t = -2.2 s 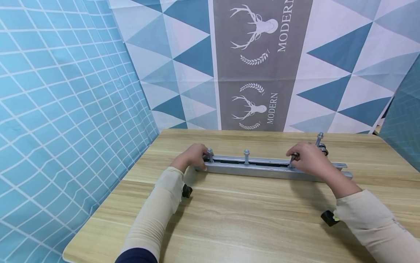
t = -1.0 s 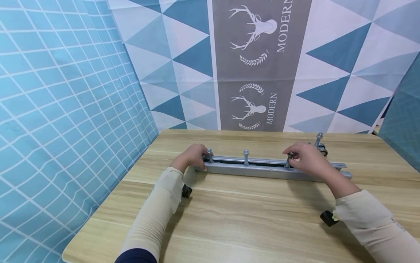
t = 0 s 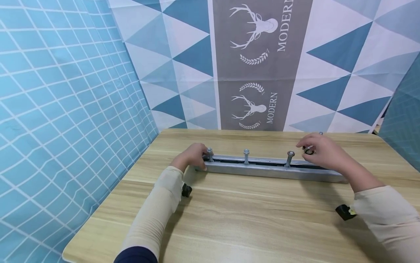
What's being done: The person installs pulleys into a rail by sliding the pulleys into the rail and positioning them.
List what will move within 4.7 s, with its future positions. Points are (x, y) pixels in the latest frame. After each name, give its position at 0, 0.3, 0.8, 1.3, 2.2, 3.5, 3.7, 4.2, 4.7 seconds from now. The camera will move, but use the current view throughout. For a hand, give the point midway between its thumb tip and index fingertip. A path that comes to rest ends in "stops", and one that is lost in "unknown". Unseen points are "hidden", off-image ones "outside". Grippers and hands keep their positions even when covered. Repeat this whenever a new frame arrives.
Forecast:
four-wheeled metal pulley with bolt: (310, 150) (310, 150) (310, 150) (310, 150) (315, 147) (316, 147) (316, 146) (318, 143) (330, 144)
right hand: (299, 152) (303, 150) (310, 142) (313, 136) (313, 137) (315, 140) (316, 139) (319, 135) (331, 134)

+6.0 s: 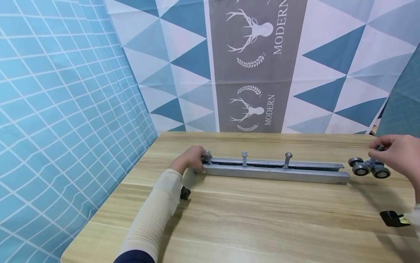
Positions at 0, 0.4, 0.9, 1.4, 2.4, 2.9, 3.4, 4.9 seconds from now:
four-wheeled metal pulley with bolt: (370, 165) (369, 169) (366, 173) (359, 174) (352, 173) (346, 171) (341, 170) (332, 166)
right hand: (373, 152) (373, 158) (369, 162) (362, 163) (351, 164) (344, 163) (340, 162) (331, 162)

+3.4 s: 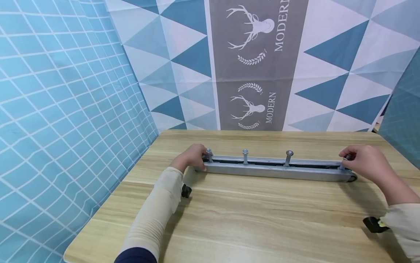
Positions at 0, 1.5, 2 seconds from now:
four-wheeled metal pulley with bolt: (343, 168) (334, 165) hidden
right hand: (342, 161) (332, 160) unknown

